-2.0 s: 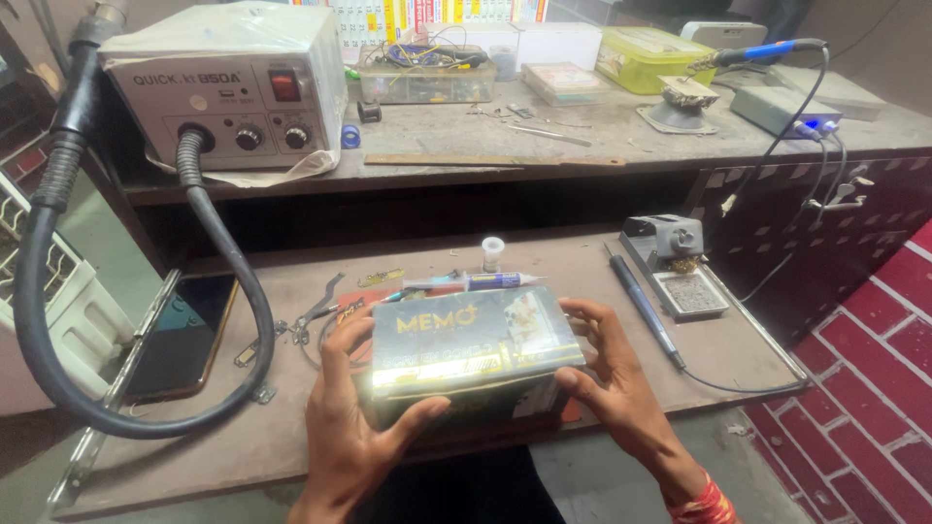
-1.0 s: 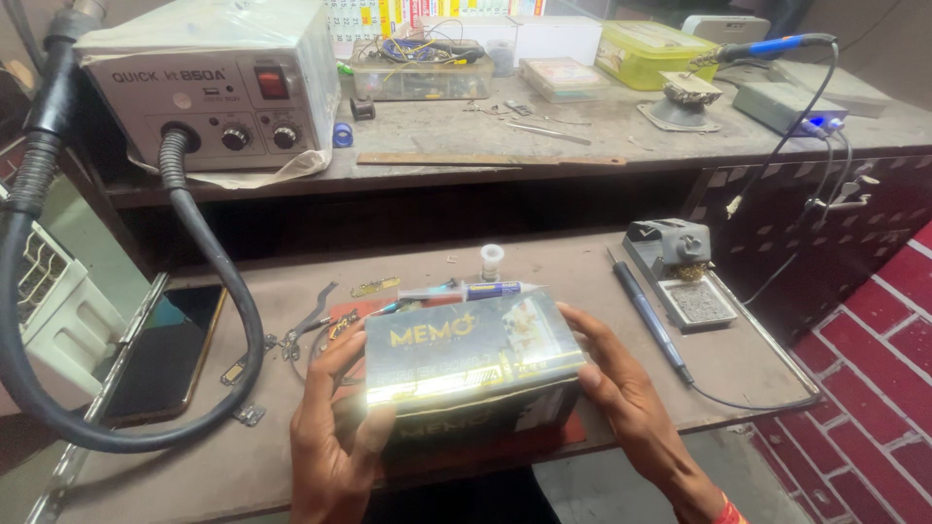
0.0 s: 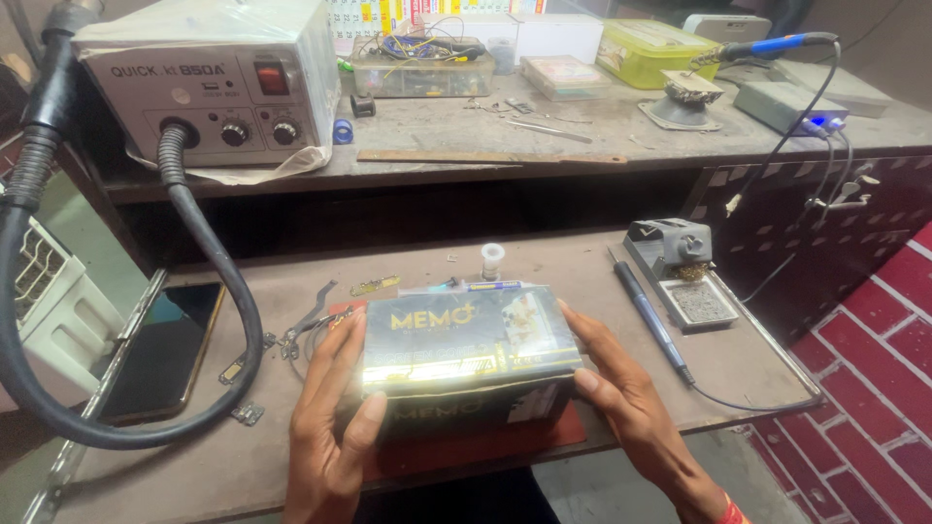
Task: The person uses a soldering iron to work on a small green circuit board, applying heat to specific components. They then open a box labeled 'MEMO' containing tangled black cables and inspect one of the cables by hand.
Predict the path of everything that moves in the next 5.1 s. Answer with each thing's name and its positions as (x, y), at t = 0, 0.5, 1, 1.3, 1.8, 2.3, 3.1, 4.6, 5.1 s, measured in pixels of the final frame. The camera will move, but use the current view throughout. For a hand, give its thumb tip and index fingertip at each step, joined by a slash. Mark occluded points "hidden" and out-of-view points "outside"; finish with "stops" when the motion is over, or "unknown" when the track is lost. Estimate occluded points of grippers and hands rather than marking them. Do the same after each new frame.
left hand: (374, 400)/(363, 327) (382, 397)/(371, 354) (375, 401)/(372, 342) (374, 409)/(368, 348) (373, 411)/(366, 351) (370, 415)/(363, 351) (371, 422)/(364, 319) (436, 385)/(381, 283) (378, 348)/(372, 261)
right hand: (581, 372)/(560, 310) (583, 375)/(561, 309) (585, 373)/(556, 308) (579, 376)/(558, 310) (572, 383)/(554, 309) (569, 379)/(556, 306) (576, 384)/(556, 303) (488, 367)/(534, 271) (571, 307)/(562, 261)

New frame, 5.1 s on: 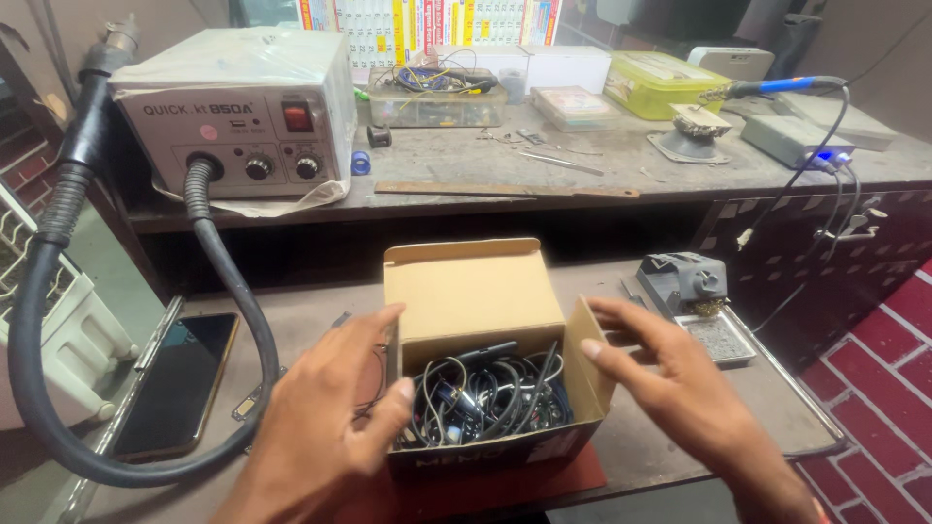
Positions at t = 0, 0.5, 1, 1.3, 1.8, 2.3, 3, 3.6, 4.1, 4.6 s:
left hand: (401, 390)/(395, 300) (350, 406)/(388, 325) (366, 376)/(397, 325) (387, 376)/(396, 331) (388, 376)/(397, 336) (389, 375)/(399, 343) (403, 348)/(404, 314) (446, 369)/(465, 344) (441, 358)/(441, 324) (412, 344)/(423, 317)
right hand: (592, 347)/(580, 298) (597, 354)/(584, 301) (562, 344)/(549, 315) (558, 349)/(548, 316) (558, 343)/(543, 319) (561, 340)/(553, 322) (552, 343)/(548, 315) (545, 354)/(525, 335) (514, 412)/(471, 368) (528, 432)/(474, 373)

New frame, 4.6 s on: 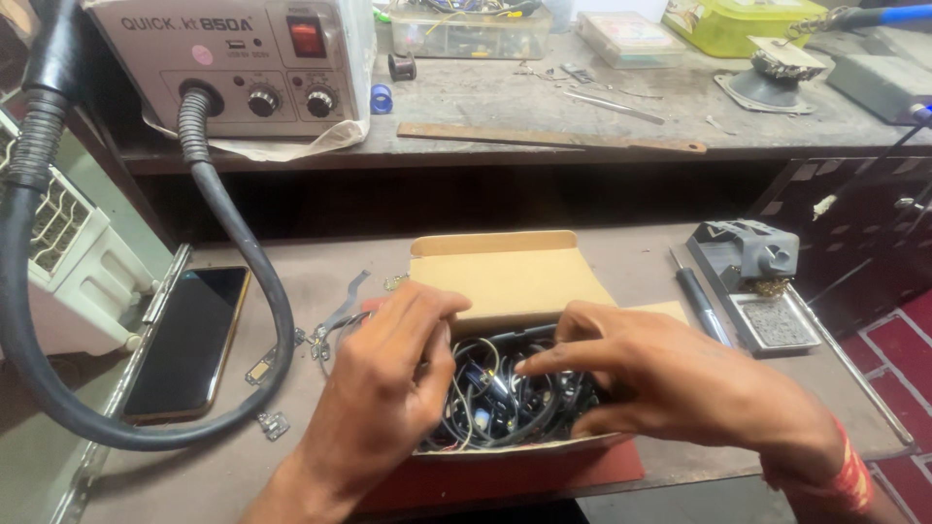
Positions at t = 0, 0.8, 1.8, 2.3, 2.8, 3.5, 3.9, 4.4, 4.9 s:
black neckband earphone cable: (530, 376) (530, 376) (550, 341) (549, 345) (550, 340) (548, 336) (525, 343) (514, 370) (509, 366)
black neckband cable with silver end: (550, 408) (548, 398) (586, 325) (595, 314) (619, 313) (607, 322) (606, 334) (624, 363) (630, 396)
left hand: (445, 337)/(459, 306) (455, 337)/(459, 318) (478, 350)/(475, 346) (461, 365)/(467, 361) (468, 349)/(484, 339) (464, 361)/(470, 354) (464, 311)/(472, 301) (476, 327)/(489, 300) (479, 314)/(496, 290)
right hand: (577, 443)/(514, 369) (565, 426)/(536, 394) (601, 331)/(581, 303) (618, 321)/(595, 308) (629, 301)/(602, 281) (614, 320)/(600, 300) (605, 331)/(596, 311) (616, 347)/(601, 328) (617, 361)/(606, 347)

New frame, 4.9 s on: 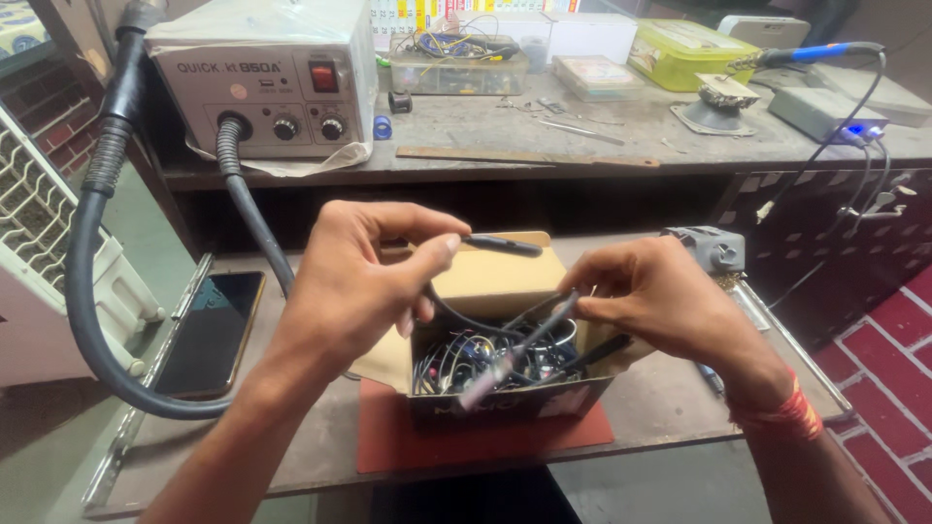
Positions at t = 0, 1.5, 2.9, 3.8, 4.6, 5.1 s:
black neckband earphone cable: (488, 323) (520, 159) (631, 86) (530, 114) (478, 138) (541, 102)
black neckband cable with silver end: (565, 309) (556, 333) stops
left hand: (455, 244)/(468, 234) (437, 242)/(440, 230) (507, 305)/(501, 251) (491, 236)/(495, 212) (428, 220)/(423, 208) (451, 245)/(433, 209)
right hand: (566, 303)/(560, 296) (558, 231)/(555, 237) (667, 149)/(645, 154) (559, 211)/(598, 182) (581, 230)/(572, 231) (609, 173)/(594, 161)

